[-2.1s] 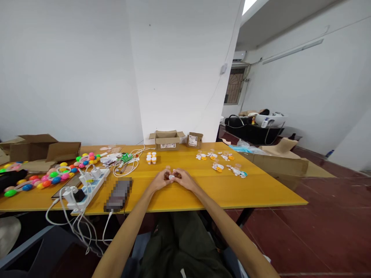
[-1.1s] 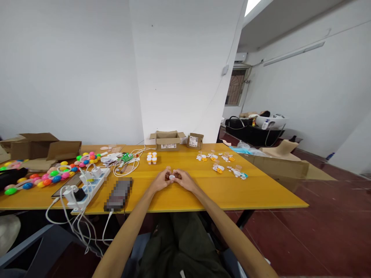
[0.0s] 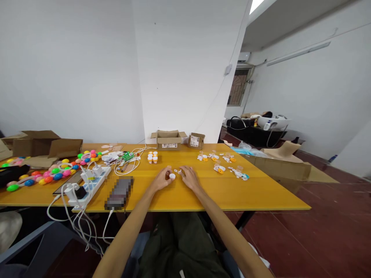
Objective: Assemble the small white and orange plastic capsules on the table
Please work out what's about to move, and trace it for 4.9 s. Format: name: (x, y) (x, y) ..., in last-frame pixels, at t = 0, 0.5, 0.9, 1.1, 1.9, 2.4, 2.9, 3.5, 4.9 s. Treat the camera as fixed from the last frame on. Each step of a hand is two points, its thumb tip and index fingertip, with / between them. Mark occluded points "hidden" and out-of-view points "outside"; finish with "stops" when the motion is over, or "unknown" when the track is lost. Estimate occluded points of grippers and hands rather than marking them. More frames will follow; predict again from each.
tiny white plastic piece: hidden (164, 172) (165, 172) (166, 171) (171, 172) stops
left hand: (173, 179)/(172, 175) (162, 173)/(163, 170) (164, 174)/(165, 174) (167, 172)/(166, 172) (174, 173)/(176, 174) stops

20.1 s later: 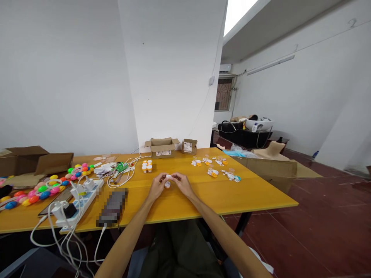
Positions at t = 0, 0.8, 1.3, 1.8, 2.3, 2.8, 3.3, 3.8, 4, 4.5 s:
left hand: (169, 178)/(169, 176) (169, 179)/(169, 177) (169, 178)/(169, 176) (167, 176)/(167, 177) (167, 176)/(168, 179) (168, 177)/(169, 180) (168, 177)/(170, 178) (167, 184)/(167, 180) (169, 188)/(168, 182) (169, 187)/(169, 185)

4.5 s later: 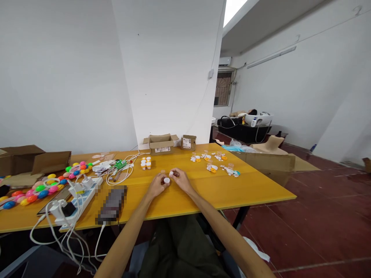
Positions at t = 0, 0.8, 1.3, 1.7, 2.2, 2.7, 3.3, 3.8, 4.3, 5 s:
right hand: (168, 176)/(169, 175) (169, 176)/(166, 172) (168, 177)/(165, 175) (168, 177)/(165, 176) (168, 179)/(165, 178) (168, 179)/(163, 178) stops

